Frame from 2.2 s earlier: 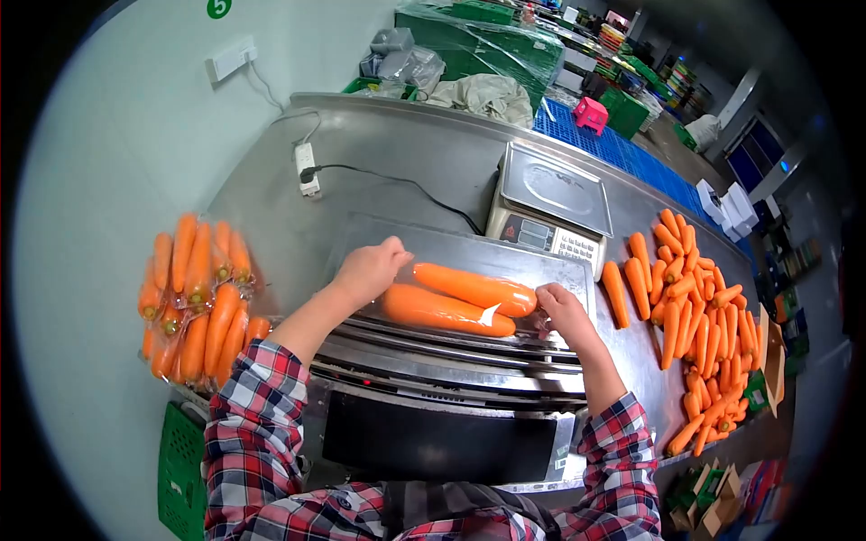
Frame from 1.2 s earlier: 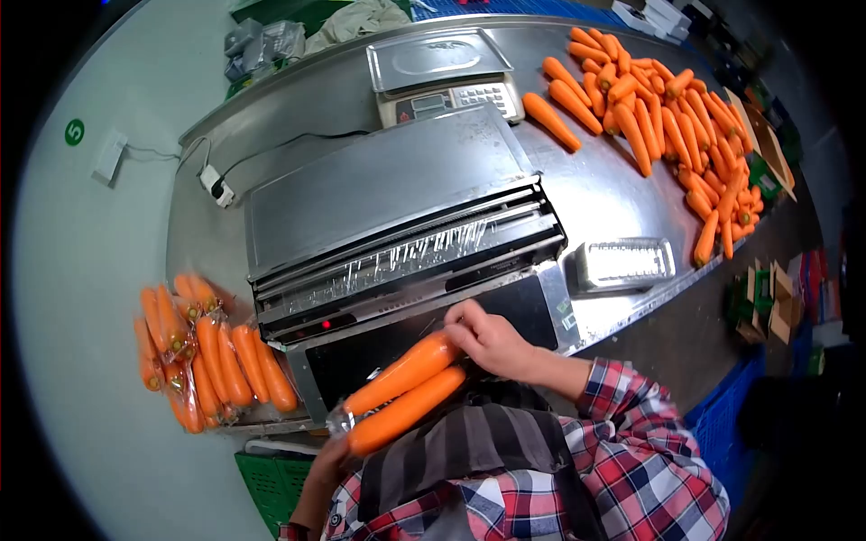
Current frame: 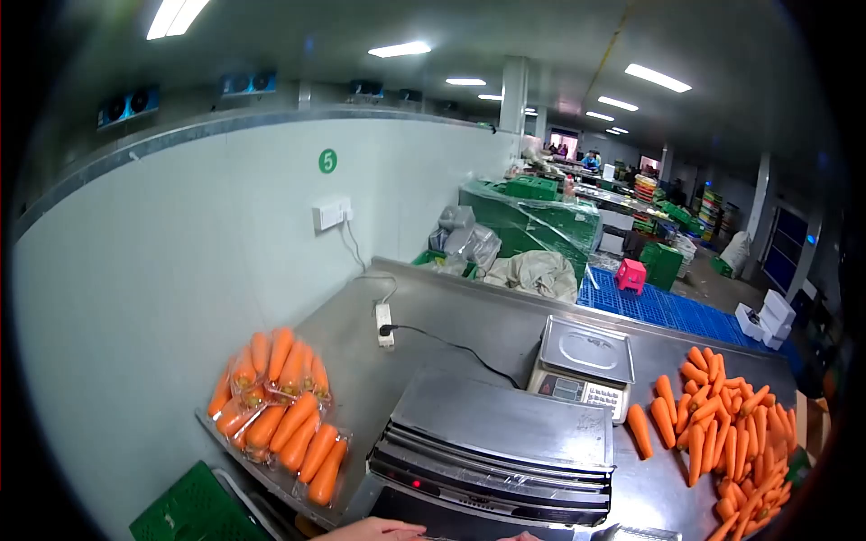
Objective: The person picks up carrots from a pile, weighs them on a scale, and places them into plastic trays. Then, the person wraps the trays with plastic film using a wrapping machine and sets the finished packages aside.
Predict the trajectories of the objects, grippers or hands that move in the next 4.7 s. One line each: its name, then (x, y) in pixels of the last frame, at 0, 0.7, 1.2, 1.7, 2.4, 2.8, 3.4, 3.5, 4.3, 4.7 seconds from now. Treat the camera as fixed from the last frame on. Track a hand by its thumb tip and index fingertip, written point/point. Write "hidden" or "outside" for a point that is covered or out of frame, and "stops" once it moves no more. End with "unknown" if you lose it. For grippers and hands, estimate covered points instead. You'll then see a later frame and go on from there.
film-wrapped pack of two carrots: (406, 486) (358, 359) (324, 344) (349, 361) (339, 350) stops
clear plastic tray: (638, 540) (638, 540) (638, 540) outside (672, 516) (631, 436) (568, 435) stops
long carrot: (695, 453) (695, 453) (695, 453) (695, 453) (695, 453) (695, 453) (637, 381) (619, 368) (624, 364) (633, 358)
left hand: (407, 527)/(421, 533) (303, 355)/(316, 361) (348, 312)/(353, 315) (359, 329)/(364, 333) (644, 528)/(667, 505) (597, 459)/(610, 450) (525, 451)/(533, 443) (524, 448)/(533, 441) (517, 414)/(518, 409) (504, 415)/(505, 410)
right hand: (525, 534)/outside (488, 538)/(469, 538) outside outside (659, 532)/(666, 528) (691, 465)/(700, 455) (639, 398)/(647, 383) (621, 382)/(629, 369) (643, 358)/(653, 352) (633, 366)/(648, 357)

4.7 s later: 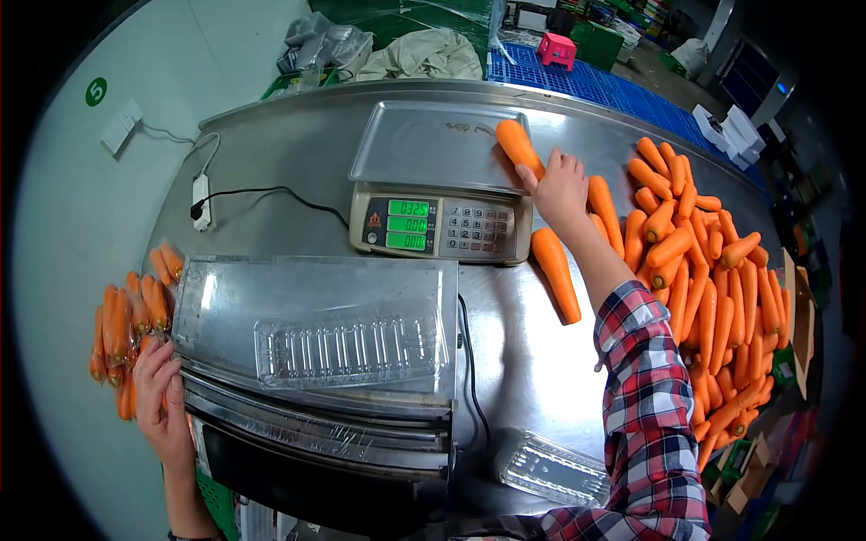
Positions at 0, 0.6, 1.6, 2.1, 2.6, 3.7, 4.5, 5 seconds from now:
clear plastic tray: (348, 350) (348, 350) (336, 352) (335, 353) (333, 362) (326, 355) hidden hidden
long carrot: (522, 154) (333, 337) (299, 369) (306, 370) (313, 368) (313, 373) (304, 354) (298, 342)
thick carrot: (598, 230) (598, 230) (581, 254) (556, 182) (512, 174) (506, 164) hidden hidden
left hand: (174, 379)/(177, 365) (255, 385)/(214, 322) (254, 372)/(260, 342) (263, 379)/(266, 344) stops
right hand: (524, 168)/(555, 151) (386, 354)/(368, 309) (584, 246)/(601, 251) (553, 201)/(564, 188) (554, 178)/(565, 163) (512, 199)/(532, 180) unknown

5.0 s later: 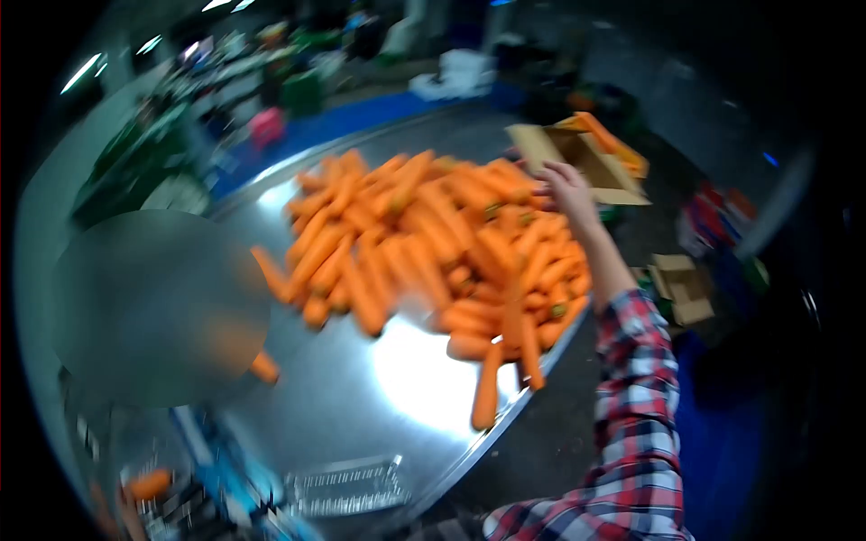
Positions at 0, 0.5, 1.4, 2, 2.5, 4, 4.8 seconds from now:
carrot: (254, 358) (254, 358) (162, 318) (162, 323) (138, 337) (121, 485) (121, 485)
clear plastic film sheet: hidden hidden hidden hidden hidden (153, 538) (100, 493)
left hand: (126, 485)/(124, 478) (137, 503)/(125, 492) (132, 506)/(119, 489) (126, 514)/(103, 491) (133, 519)/(109, 492) unknown
right hand: (548, 170)/(542, 164) (277, 369)/(287, 353) (165, 340)/(181, 336) (170, 294)/(189, 278) (129, 336)/(134, 308) (178, 506)/(187, 506) (92, 440)/(97, 441)

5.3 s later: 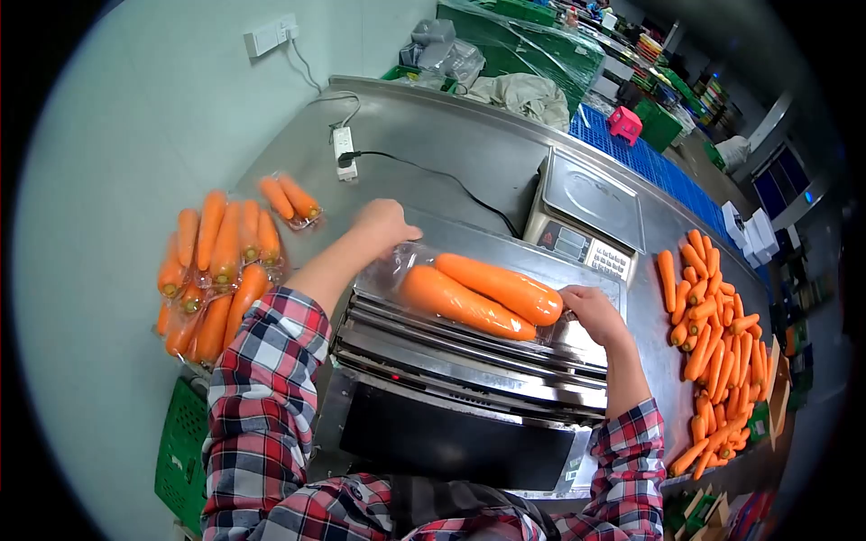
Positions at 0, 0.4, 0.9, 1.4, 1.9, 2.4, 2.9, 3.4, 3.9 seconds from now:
clear plastic tray: (480, 296) (486, 299) (479, 380) (450, 439) (441, 454) (419, 486) (471, 532) (484, 525) (474, 522)
long carrot: (465, 304) (469, 306) (457, 390) (436, 448) (426, 461) (417, 501) (448, 538) (458, 530) (449, 526)
carrot: (502, 287) (501, 288) (494, 376) (463, 436) (454, 449) (433, 483) outside outside outside
clear plastic film sheet: (474, 291) (483, 300) (470, 384) (443, 442) (436, 449) (429, 489) (468, 537) (473, 533) (460, 532)
left hand: (410, 235)/(390, 240) (429, 245)/(418, 247) (382, 341)/(374, 339) (357, 406)/(361, 420) (335, 413)/(341, 428) (345, 499)/(355, 489) (362, 426)/(376, 436) (390, 505)/(396, 493) (350, 464)/(361, 496)
right hand: (561, 298)/(554, 303) (569, 318)/(561, 322) (572, 390)/(567, 403) (537, 446)/(538, 455) (540, 455)/(540, 465) (525, 461)/(523, 465) (476, 534)/(441, 523) outside/(455, 531) outside/(451, 531)

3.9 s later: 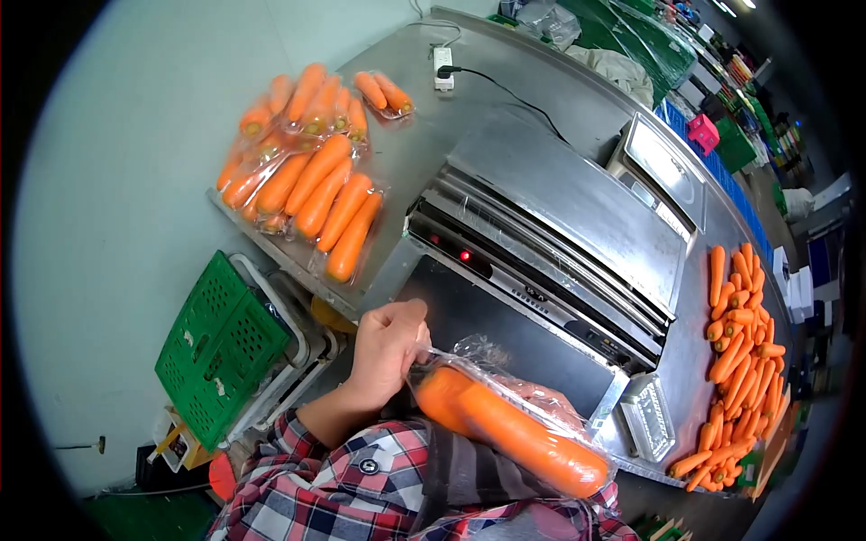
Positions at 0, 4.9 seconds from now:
clear plastic tray: (511, 425) (509, 396)
carrot: (532, 440) (510, 391)
clear plastic film sheet: (511, 415) (509, 396)
left hand: (415, 299)/(410, 348) (529, 391)/(518, 382)
right hand: (535, 443)/(495, 419) (571, 444)/(584, 408)

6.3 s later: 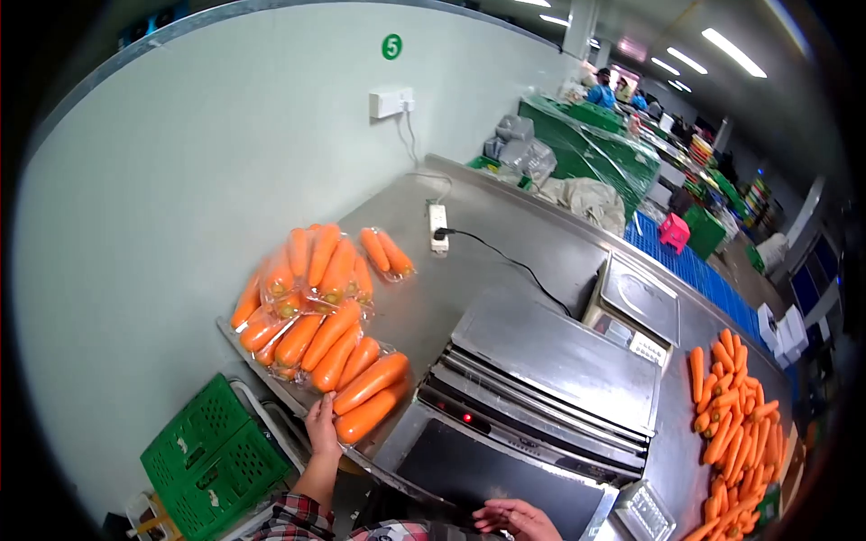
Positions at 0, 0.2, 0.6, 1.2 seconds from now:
clear plastic tray: (371, 398) (378, 399) (406, 399) (406, 399)
carrot: (371, 383) (378, 385) (399, 382) (399, 382)
clear plastic film sheet: (371, 398) (378, 399) (406, 399) (406, 399)
left hand: (325, 397)/(334, 392) (332, 396)/(337, 392) (345, 389)/(349, 379) (398, 372)/(409, 385)
right hand: (515, 515)/(491, 505) (536, 513)/(514, 503) (628, 516)/(625, 509) (599, 531)/(600, 525)

